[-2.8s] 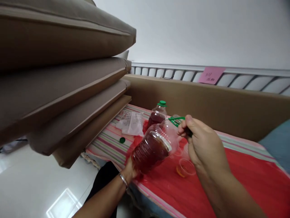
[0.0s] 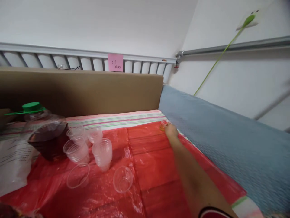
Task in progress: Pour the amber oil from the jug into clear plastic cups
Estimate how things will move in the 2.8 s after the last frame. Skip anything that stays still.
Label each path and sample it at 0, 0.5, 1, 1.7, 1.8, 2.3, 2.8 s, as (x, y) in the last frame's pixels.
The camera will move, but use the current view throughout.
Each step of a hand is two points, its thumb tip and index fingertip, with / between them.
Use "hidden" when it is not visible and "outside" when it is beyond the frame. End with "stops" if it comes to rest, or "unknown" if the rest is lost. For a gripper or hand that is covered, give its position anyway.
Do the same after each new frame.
open oil jug with green handle: (16, 213) (16, 213) (16, 213) (16, 213) (16, 213) outside outside
clear plastic cup: (164, 127) (164, 128) (158, 139) stops
right hand: (163, 127)/(166, 126) (165, 128)/(166, 124) (121, 190)/(121, 182) unknown

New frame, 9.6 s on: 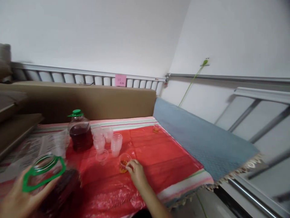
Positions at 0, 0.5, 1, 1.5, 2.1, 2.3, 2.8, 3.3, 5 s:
open oil jug with green handle: (53, 188) (53, 188) (53, 188) (53, 188) (53, 188) (53, 188) (49, 197) (73, 188) (38, 204)
clear plastic cup: (124, 163) (162, 136) stops
clear plastic cup: (102, 157) (102, 157) (102, 157) (102, 157) (105, 160) (107, 163) hidden hidden (113, 161)
right hand: (130, 166)/(127, 168) (162, 137)/(162, 138) (161, 133)/(163, 132) (155, 136)/(154, 134) (106, 164)/(106, 168) (109, 169)/(110, 165) (24, 202)/(38, 195) (89, 171)/(89, 181) (95, 168)/(92, 179)

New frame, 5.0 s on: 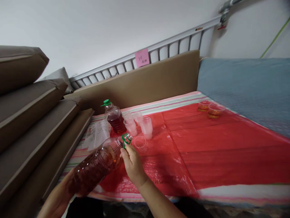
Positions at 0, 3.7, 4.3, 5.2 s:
open oil jug with green handle: (97, 165) (98, 164) (111, 153) (108, 159)
left hand: (77, 167)/(83, 166) (77, 166)/(82, 167) (108, 155)/(110, 154) (108, 160)/(105, 135)
right hand: (123, 148)/(122, 157) (127, 145)/(124, 153) (112, 150)/(113, 160) (102, 161)/(103, 165)

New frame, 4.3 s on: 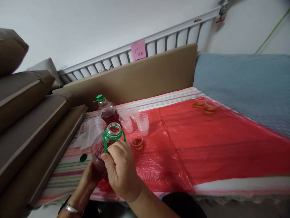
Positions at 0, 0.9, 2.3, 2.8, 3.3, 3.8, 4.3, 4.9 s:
open oil jug with green handle: (105, 153) (100, 160) (98, 156) stops
clear plastic cup: (137, 142) (137, 142) (209, 126) (223, 115) stops
clear plastic cup: hidden hidden hidden hidden hidden (141, 121) (139, 112) (145, 152)
left hand: (101, 154)/(104, 153) (100, 161)/(97, 134) unknown
right hand: (104, 152)/(105, 162) (93, 165)/(93, 169) (211, 128)/(209, 131) (220, 114)/(224, 113) (222, 110)/(221, 110) (145, 122)/(142, 120) (144, 116)/(143, 116) (148, 151)/(147, 149)

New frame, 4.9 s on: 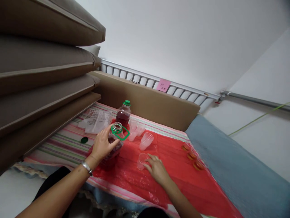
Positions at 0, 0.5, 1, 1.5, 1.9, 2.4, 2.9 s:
open oil jug with green handle: (112, 144) (112, 144) (112, 144) (112, 144) (111, 146) (116, 153) (121, 152)
clear plastic cup: (148, 139) (148, 137) (150, 132) (131, 148) hidden hidden hidden
left hand: (119, 137)/(114, 124) (118, 137)/(114, 124) (118, 137)/(114, 125) (118, 138)/(114, 125) (120, 141)/(115, 125) (99, 147)/(100, 149) (106, 148)/(110, 148)
right hand: (148, 161)/(146, 159) (151, 140)/(149, 139) (153, 134)/(152, 134) (135, 148)/(134, 148) (123, 144)/(123, 137) (134, 149)/(135, 157) (145, 153)/(141, 161)

